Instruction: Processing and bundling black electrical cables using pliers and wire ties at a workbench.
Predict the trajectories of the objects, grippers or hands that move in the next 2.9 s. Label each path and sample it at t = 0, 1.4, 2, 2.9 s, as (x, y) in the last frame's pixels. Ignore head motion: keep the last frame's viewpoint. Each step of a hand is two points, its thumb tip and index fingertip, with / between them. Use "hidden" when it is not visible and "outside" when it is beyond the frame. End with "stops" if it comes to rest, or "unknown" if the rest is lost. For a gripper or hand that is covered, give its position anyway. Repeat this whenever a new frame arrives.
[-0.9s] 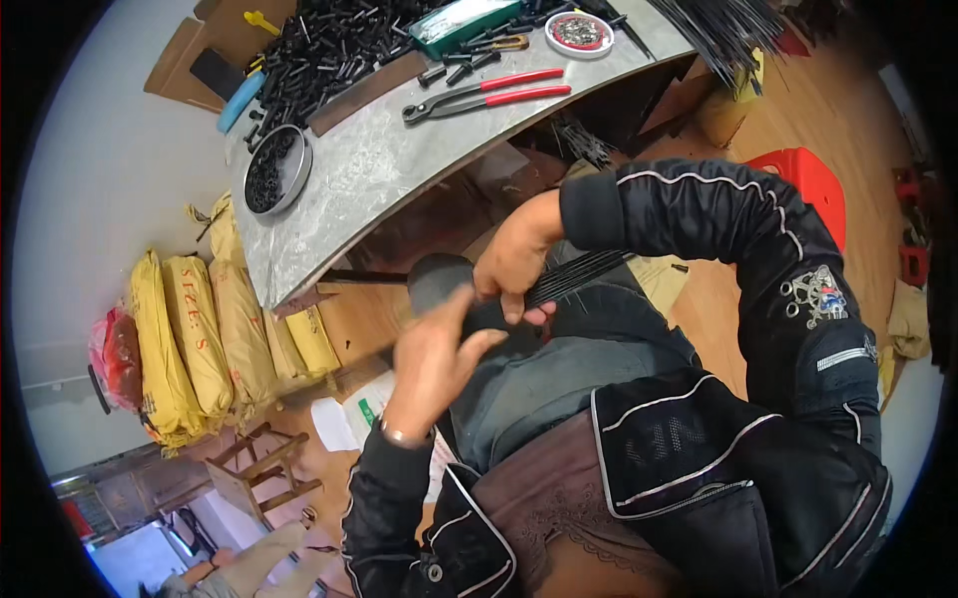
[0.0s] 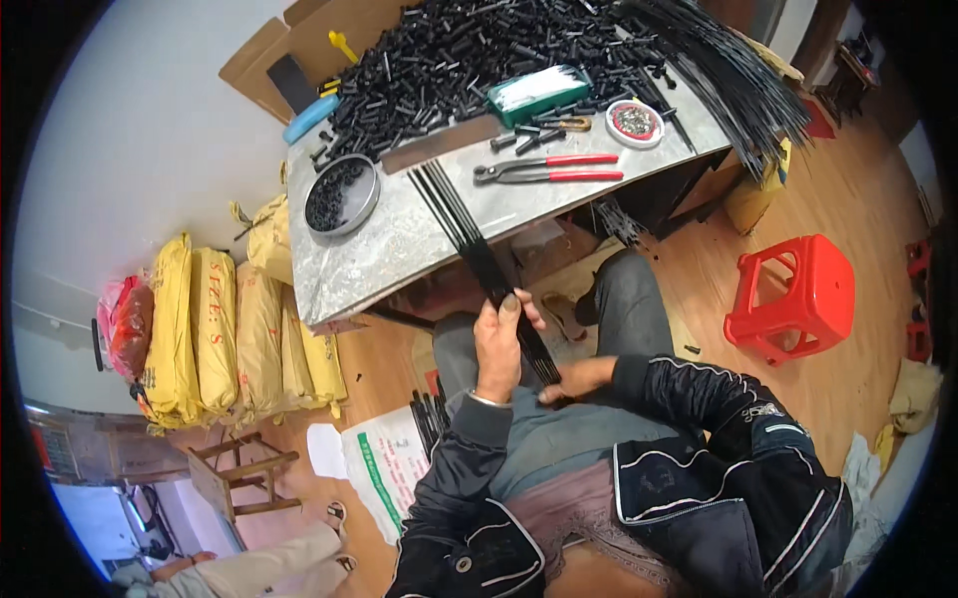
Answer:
bundle of thin black rods: (488, 275) (570, 341) (564, 351) (566, 314)
left hand: (515, 294)/(529, 295) (565, 290)/(568, 274) (555, 300)/(559, 281) (390, 67)/(380, 66)
right hand: (539, 396)/(548, 381) (574, 283)/(567, 282) (549, 330)/(533, 318) (554, 296)/(534, 297)

